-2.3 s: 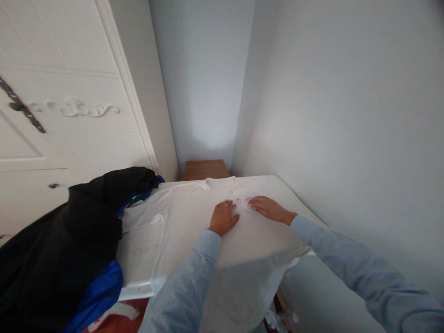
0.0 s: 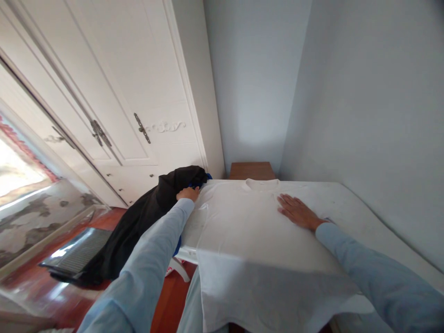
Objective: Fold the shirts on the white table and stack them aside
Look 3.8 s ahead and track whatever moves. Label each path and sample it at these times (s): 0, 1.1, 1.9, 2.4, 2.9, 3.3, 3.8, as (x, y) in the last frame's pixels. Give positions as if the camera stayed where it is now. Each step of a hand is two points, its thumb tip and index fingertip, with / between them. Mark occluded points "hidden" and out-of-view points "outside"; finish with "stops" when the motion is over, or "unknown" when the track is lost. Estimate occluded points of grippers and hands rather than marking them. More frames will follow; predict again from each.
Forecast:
left hand: (199, 189)/(194, 193) (230, 170)/(228, 172) (226, 204)/(230, 204) (232, 194)/(231, 188) (232, 189)/(229, 183) (234, 193)/(231, 186) (234, 193)/(231, 186)

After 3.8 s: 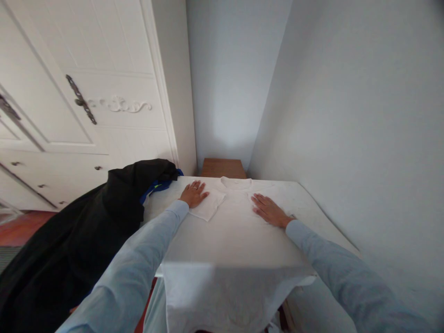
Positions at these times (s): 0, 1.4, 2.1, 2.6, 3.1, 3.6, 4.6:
white T-shirt: (232, 252) (238, 242) (237, 249) (247, 276) (253, 262) (246, 225) (240, 216)
right hand: (254, 210)/(250, 199) (288, 308)/(285, 299) outside outside/(336, 295) unknown

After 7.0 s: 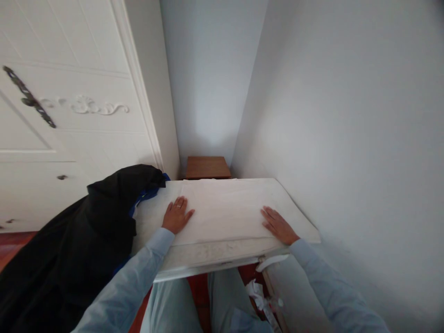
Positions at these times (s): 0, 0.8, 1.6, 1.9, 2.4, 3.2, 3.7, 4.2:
left hand: (192, 210)/(188, 200) (218, 243)/(216, 225) (206, 244)/(208, 233) stops
right hand: (263, 223)/(259, 211) (237, 237)/(234, 220) (253, 228)/(248, 221) (253, 228)/(249, 222) (252, 229)/(250, 221) stops

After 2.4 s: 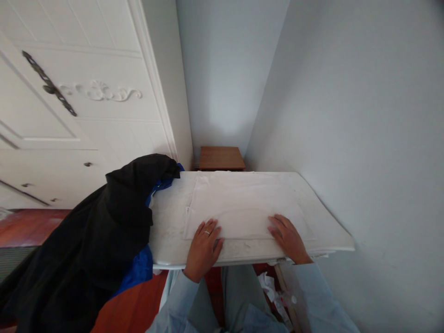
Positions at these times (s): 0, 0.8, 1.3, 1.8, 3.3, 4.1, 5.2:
white T-shirt: (246, 205) (246, 205) (246, 205) (246, 205) (286, 221) hidden (303, 218)
left hand: (221, 239)/(223, 229) (220, 238)/(222, 229) (220, 238)/(222, 229) (220, 238)/(222, 228) (272, 230)/(267, 215) (274, 223)/(268, 207) (273, 222)/(267, 207)
right hand: (270, 227)/(268, 217) (271, 227)/(268, 217) (271, 227)/(269, 217) (272, 226)/(269, 215) (278, 195)/(278, 187) unknown

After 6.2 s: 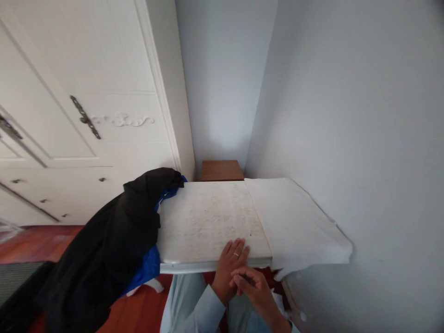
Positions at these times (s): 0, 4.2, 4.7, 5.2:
black collared shirt: (111, 245) (209, 169) (208, 242) (216, 234)
right hand: (233, 277)/(228, 281) outside (234, 153)/(234, 151) unknown

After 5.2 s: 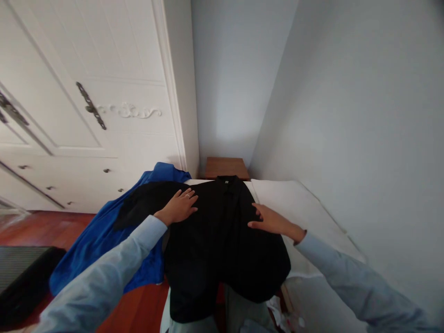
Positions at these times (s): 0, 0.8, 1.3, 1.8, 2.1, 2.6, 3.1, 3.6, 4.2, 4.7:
black collared shirt: (222, 236) (228, 237) (228, 237) (232, 239) (237, 250) (232, 246) (230, 249) (232, 265) (228, 253) (219, 248)
left hand: (197, 208)/(200, 198) (211, 211)/(206, 201) (216, 222)/(213, 207) (226, 238)/(223, 220) (225, 235)/(223, 218) (213, 232)/(211, 217) (139, 196)/(132, 189) (185, 174)/(179, 175) (181, 230)/(183, 216) (163, 224)/(169, 215)

